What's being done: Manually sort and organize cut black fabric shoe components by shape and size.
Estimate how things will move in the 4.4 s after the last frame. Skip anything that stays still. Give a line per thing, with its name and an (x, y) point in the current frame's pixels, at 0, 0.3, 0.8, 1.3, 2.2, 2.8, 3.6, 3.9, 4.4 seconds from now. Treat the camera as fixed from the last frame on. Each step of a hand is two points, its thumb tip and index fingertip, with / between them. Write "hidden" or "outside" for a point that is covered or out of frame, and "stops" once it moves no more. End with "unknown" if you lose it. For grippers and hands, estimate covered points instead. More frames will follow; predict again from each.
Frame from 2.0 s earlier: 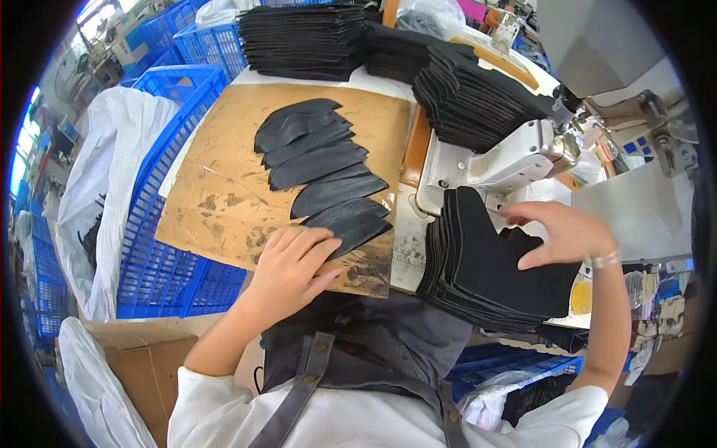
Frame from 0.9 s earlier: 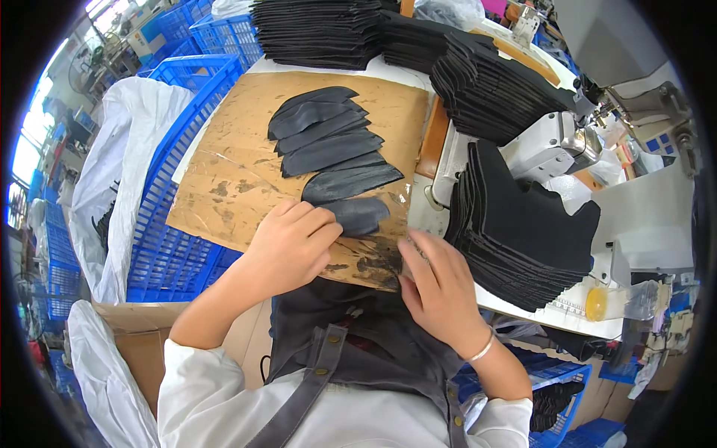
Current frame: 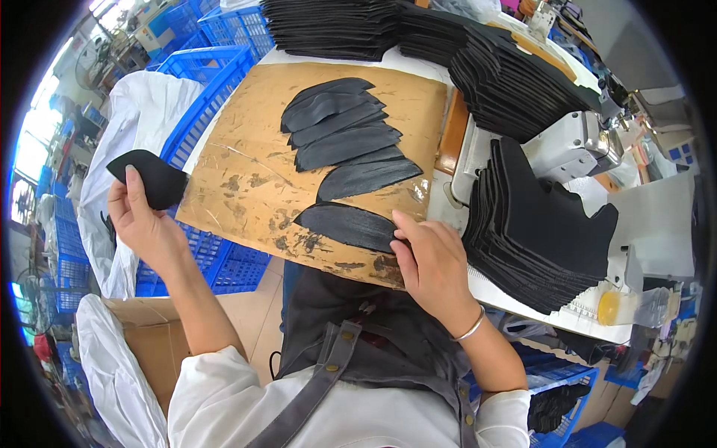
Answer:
small curved black fabric piece: (150, 179) (300, 217) (562, 249) (564, 242) (566, 248) (555, 245) (567, 255) stops
left hand: (133, 172)/(130, 168) (304, 228)/(288, 125) (549, 243)/(545, 228) (555, 249)/(531, 216) (550, 254)/(526, 215) (531, 238)/(514, 214) (525, 309)/(575, 244) (517, 310)/(569, 249) (509, 309)/(565, 270)
right hand: (399, 247)/(398, 217) (378, 289)/(419, 219) (582, 246)/(576, 242) (572, 252)/(575, 245) (566, 266)/(575, 251) (560, 268)/(577, 249) (572, 260)/(586, 262) (583, 259)/(592, 269) (581, 265)/(593, 271)

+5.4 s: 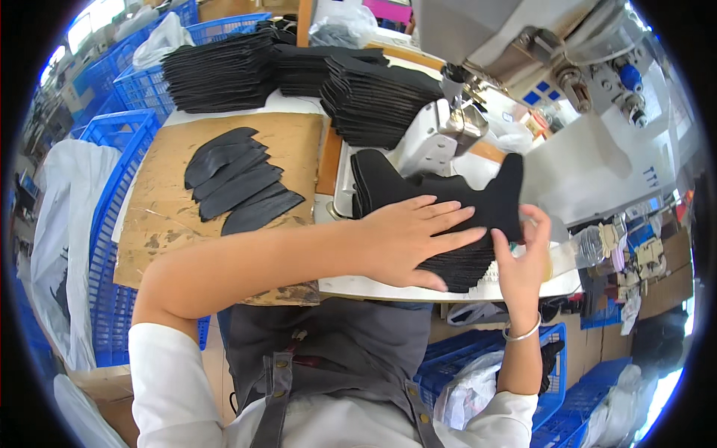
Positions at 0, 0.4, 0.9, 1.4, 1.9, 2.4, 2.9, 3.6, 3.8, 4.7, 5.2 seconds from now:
small curved black fabric piece: (263, 263) (263, 263) (263, 263) (289, 262) (403, 231) (445, 227) (449, 228) (441, 230) (439, 229) (456, 233) (457, 235)
large black fabric shoe panel: (448, 202) (302, 87) (413, 88) (388, 78) (388, 78) hidden hidden hidden hidden hidden hidden
left hand: (434, 286)/(478, 230) (226, 117)/(270, 66) (400, 104)/(399, 76) (273, 272)/(272, 263) (390, 238)/(396, 200) (438, 233)/(401, 210) (436, 233)/(405, 209) (417, 225)/(392, 213) (418, 224)/(393, 211) (412, 290)/(460, 248) (408, 290)/(461, 251)
right hand: (500, 232)/(524, 206) (484, 270)/(504, 221) (398, 313)/(388, 294) (367, 323)/(352, 305) (432, 257)/(434, 245) (458, 238)/(463, 229) (456, 245)/(465, 231) (457, 249)/(469, 226) (454, 247)/(467, 228) (477, 237)/(493, 241) (478, 240)/(494, 241)

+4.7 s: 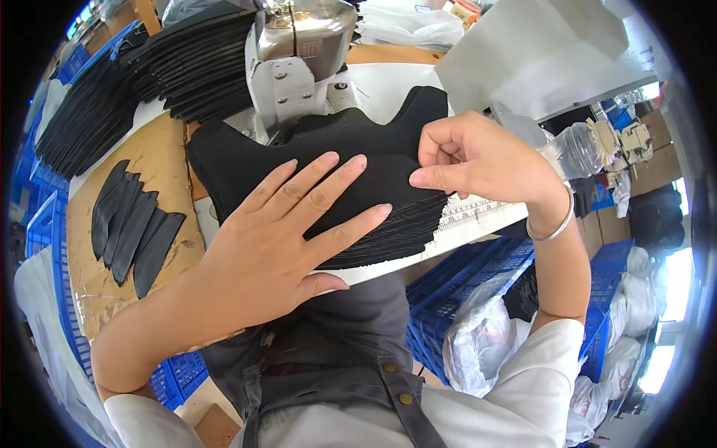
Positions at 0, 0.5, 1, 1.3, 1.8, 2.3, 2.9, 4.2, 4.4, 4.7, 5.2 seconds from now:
large black fabric shoe panel: (330, 146) (330, 146) (331, 152) (369, 159) (98, 56) (279, 11) hidden hidden hidden hidden hidden
thick stack of black fabric shoe panels: (199, 62) (199, 62) (199, 62) (199, 62) (199, 62) (199, 62) (248, 38) outside outside (146, 21) (148, 24)
left hand: (336, 288)/(382, 212) (331, 289)/(385, 215) (336, 280)/(390, 211) (322, 242)/(344, 160) (140, 20)/outside (265, 57)/(267, 2) (195, 15)/(182, 67) unknown
right hand: (409, 182)/(437, 178) (413, 186)/(438, 178) (425, 189)/(467, 170) (442, 186)/(469, 102) (418, 182)/(404, 139) (426, 5)/(410, 8) (397, 28)/(388, 19) outside outside outside outside

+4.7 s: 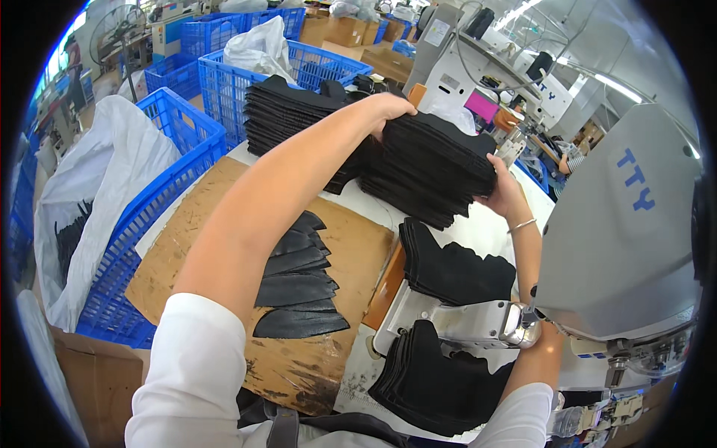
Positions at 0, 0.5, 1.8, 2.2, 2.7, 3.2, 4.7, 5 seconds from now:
thin stack of black fabric shoe panels: (457, 269) (457, 269) (452, 247) (416, 196) (320, 68) (316, 85) (308, 92) (308, 92)
left hand: (422, 112)/(413, 120) (445, 113)/(428, 95) (427, 241)/(411, 216) (379, 149)/(387, 152) (279, 35)/(282, 48) (286, 54)/(273, 49) (331, 294)/(332, 276) (333, 291)/(333, 275)
right hand: (489, 153)/(476, 164) (489, 148)/(479, 164) (492, 264)/(491, 250) (525, 257)/(503, 240) (558, 328)/(552, 315) (538, 342)/(536, 325) (311, 374)/(318, 350) (311, 353)/(325, 325)

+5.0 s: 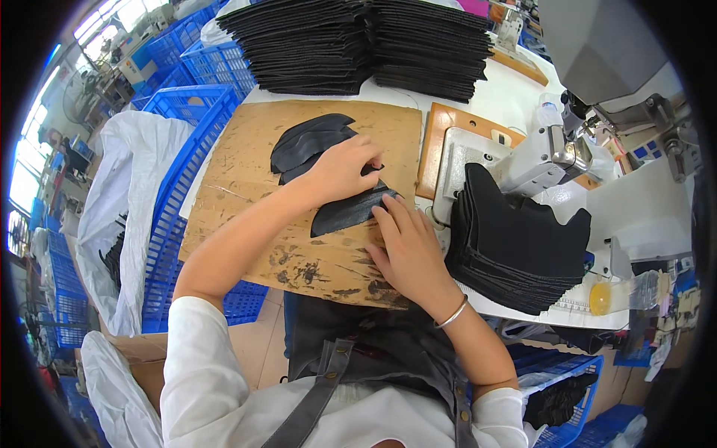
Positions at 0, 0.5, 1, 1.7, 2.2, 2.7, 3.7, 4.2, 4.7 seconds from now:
small curved black fabric piece: (336, 185) (342, 180) (267, 156) (459, 247) (525, 247) (528, 252) (523, 255) (525, 258) (517, 257)
left hand: (378, 179)/(374, 164) (373, 167)/(372, 162) (226, 136)/(231, 133) (417, 220)/(416, 168) (531, 257)/(506, 247) (528, 261)/(493, 238) (517, 264)/(494, 241) (508, 252)/(488, 236) (497, 257)/(538, 216)
right hand: (374, 246)/(379, 208) (359, 218)/(373, 185) (356, 215)/(370, 173) (481, 274)/(483, 264) (543, 258)/(543, 249) (543, 265)/(542, 244) (536, 274)/(540, 241) stops

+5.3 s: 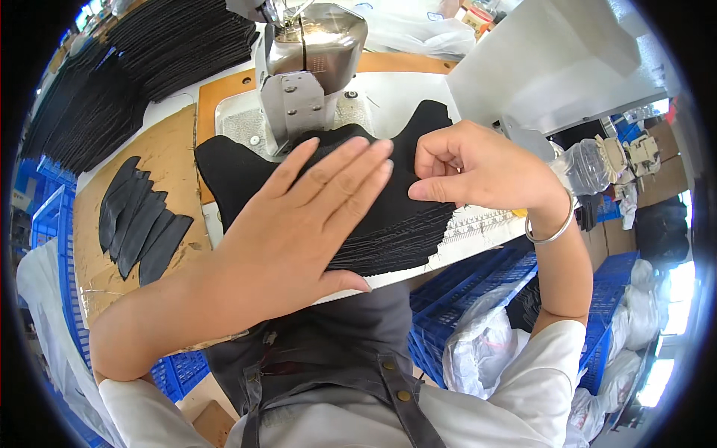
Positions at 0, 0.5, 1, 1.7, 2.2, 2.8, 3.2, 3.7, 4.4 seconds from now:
large black fabric shoe panel: (330, 162) (330, 162) (330, 162) (332, 171) (127, 109) (217, 103) stops
left hand: (360, 291)/(379, 169) (369, 300)/(406, 207) (354, 296)/(412, 214) (376, 276)/(414, 184) (112, 176)/(107, 124) (139, 174)/(131, 153) (131, 196)/(121, 179) (125, 190)/(120, 196) (42, 276)/(49, 264)
right hand: (412, 194)/(434, 189) (419, 204)/(447, 192) (418, 207)/(446, 193) (435, 193)/(469, 156) (389, 286)/(384, 241) (338, 327)/(317, 318) (257, 350)/(230, 338) (140, 248)/(137, 216) (124, 238)/(115, 209)

